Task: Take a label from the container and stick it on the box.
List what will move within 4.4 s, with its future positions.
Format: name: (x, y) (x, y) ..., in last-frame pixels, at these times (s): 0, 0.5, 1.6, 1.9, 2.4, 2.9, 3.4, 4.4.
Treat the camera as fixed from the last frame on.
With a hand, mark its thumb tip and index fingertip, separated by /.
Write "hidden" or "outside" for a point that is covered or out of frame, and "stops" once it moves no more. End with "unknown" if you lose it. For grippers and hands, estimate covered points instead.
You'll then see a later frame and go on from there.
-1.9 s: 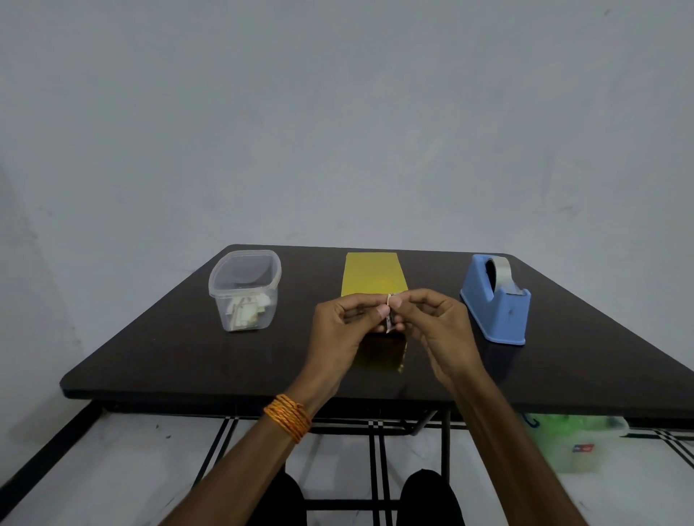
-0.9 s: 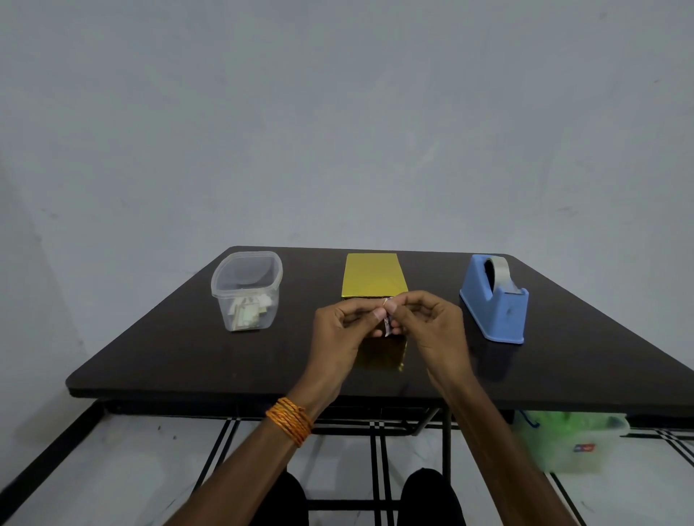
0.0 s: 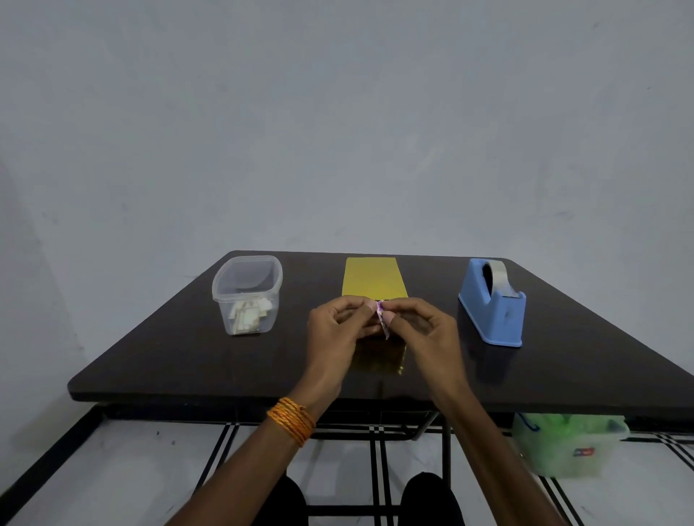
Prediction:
left hand: (372, 306)/(378, 306) (378, 305)/(379, 303) (386, 304)/(386, 303) (382, 304)/(379, 302) (380, 308)/(379, 303) (383, 313)/(382, 308) stops

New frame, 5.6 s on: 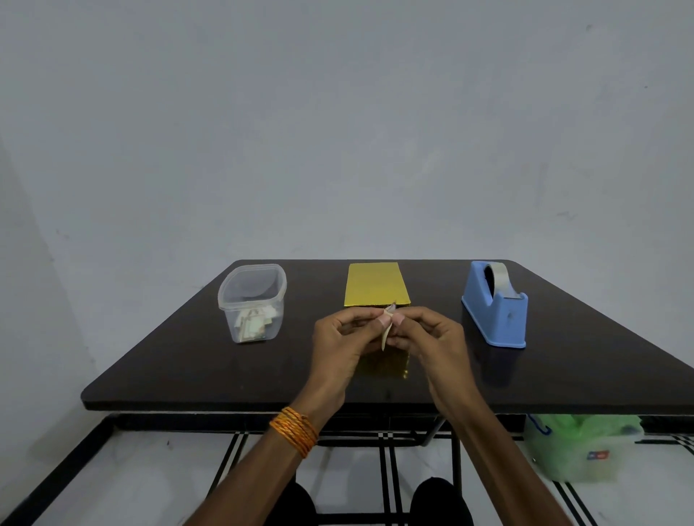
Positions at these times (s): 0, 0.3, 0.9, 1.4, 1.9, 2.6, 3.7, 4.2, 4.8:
left hand: (386, 318)/(386, 312) (381, 321)/(384, 311) (378, 326)/(384, 312) (380, 328)/(388, 314) (379, 327)/(385, 315) (381, 329)/(386, 317) (368, 324)/(372, 318) (380, 302)/(380, 296) (377, 310)/(366, 297)
right hand: (396, 317)/(386, 316) (392, 322)/(382, 324) (389, 322)/(385, 320) (392, 322)/(390, 319) (391, 324)/(388, 321) (393, 323)/(389, 323) (410, 320)/(426, 302) (398, 313)/(395, 304) (400, 305)/(397, 304)

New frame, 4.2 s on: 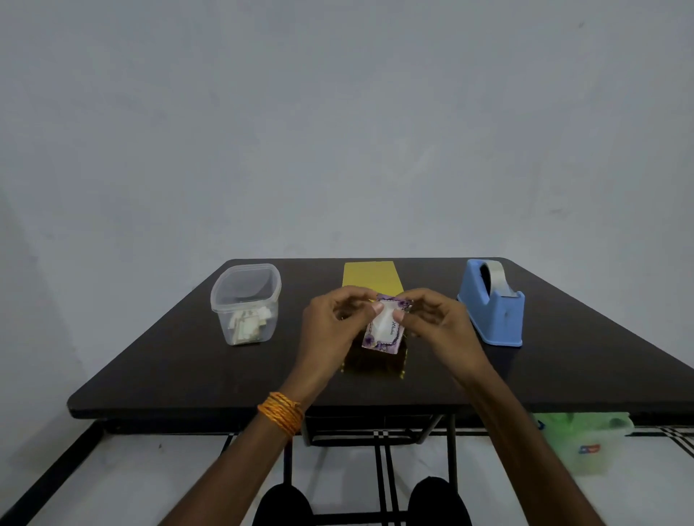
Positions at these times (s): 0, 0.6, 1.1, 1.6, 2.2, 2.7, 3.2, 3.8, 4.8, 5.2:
white label with purple floral border: (386, 324) (380, 332) (389, 338) (386, 336) (391, 334) (386, 341) (386, 335) (385, 337) (392, 341) (385, 344)
left hand: (379, 303)/(379, 297) (376, 312)/(365, 299) (379, 311)/(386, 302) (370, 311)/(372, 310) (373, 314)/(379, 311) (378, 319)/(379, 314) (369, 313)/(376, 315) (371, 315)/(375, 311) (380, 325)/(382, 311) (383, 326)/(383, 310)
right hand: (397, 314)/(394, 305) (399, 307)/(396, 305) (395, 306)/(386, 305) (387, 317)/(383, 307) (388, 318)/(386, 305) (391, 318)/(384, 312) (384, 327)/(380, 316) (384, 324)/(380, 312) (390, 317)/(388, 318) (390, 322)/(388, 320)

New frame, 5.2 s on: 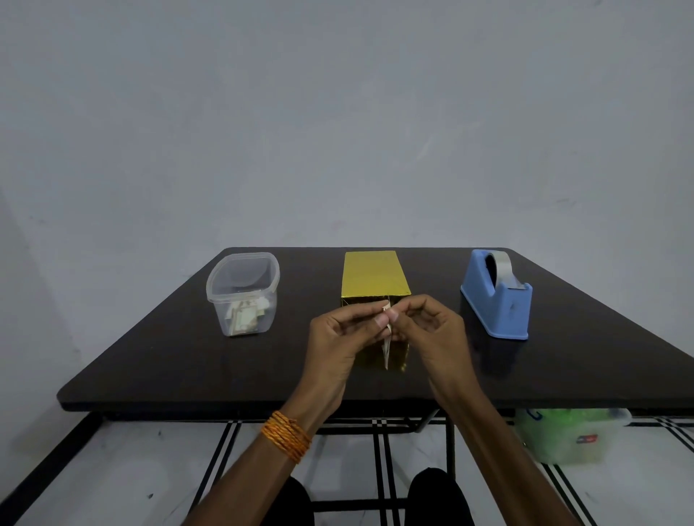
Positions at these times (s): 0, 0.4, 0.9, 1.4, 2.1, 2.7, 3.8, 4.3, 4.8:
white label with purple floral border: (387, 337) (384, 341) (379, 344) (373, 347) (385, 349) (384, 344) (384, 345) (378, 344) (384, 342)

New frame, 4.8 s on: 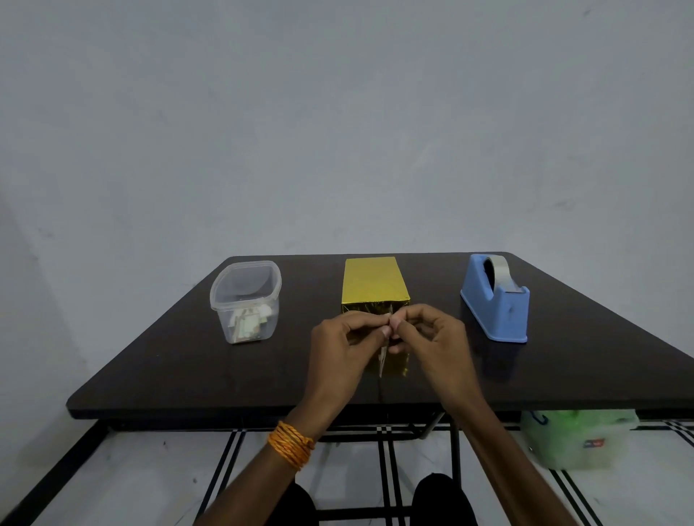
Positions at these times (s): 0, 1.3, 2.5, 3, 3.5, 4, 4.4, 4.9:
white label with purple floral border: (384, 347) (383, 349) (375, 349) (383, 341) (394, 344) (377, 352) (373, 354) (368, 344)
left hand: (385, 327)/(389, 313) (383, 323)/(387, 318) (380, 323)/(383, 315) (384, 326)/(390, 317) (386, 326)/(392, 316) (386, 322)/(389, 318) (382, 323)/(387, 324) (372, 314)/(378, 316)

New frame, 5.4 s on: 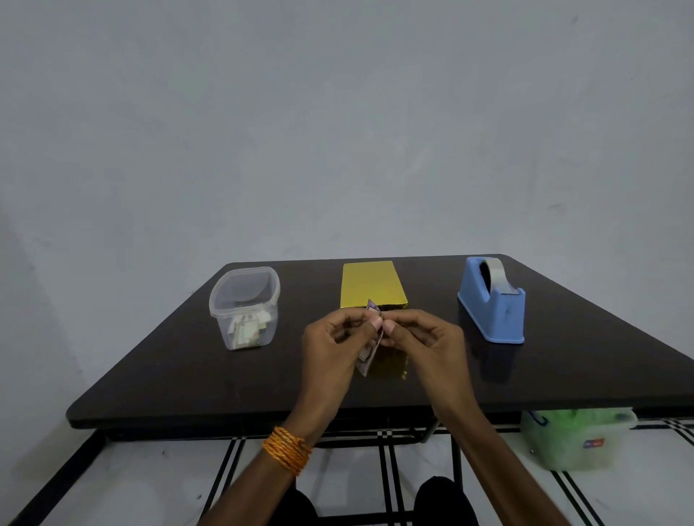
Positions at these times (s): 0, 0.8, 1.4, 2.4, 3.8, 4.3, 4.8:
white label with purple floral border: (369, 344) (366, 342) (368, 346) (386, 352) (391, 353) (398, 354) (388, 350)
left hand: (375, 321)/(376, 314) (375, 320)/(373, 315) (376, 323)/(375, 314) (378, 329)/(382, 316) (382, 331)/(388, 313) (386, 331)/(393, 314) (381, 321)/(386, 311)
right hand: (388, 327)/(381, 314) (389, 325)/(379, 315) (388, 320)/(380, 317) (389, 320)/(386, 321) (391, 319)/(389, 317) (393, 322)/(390, 328) (395, 318)/(389, 321)

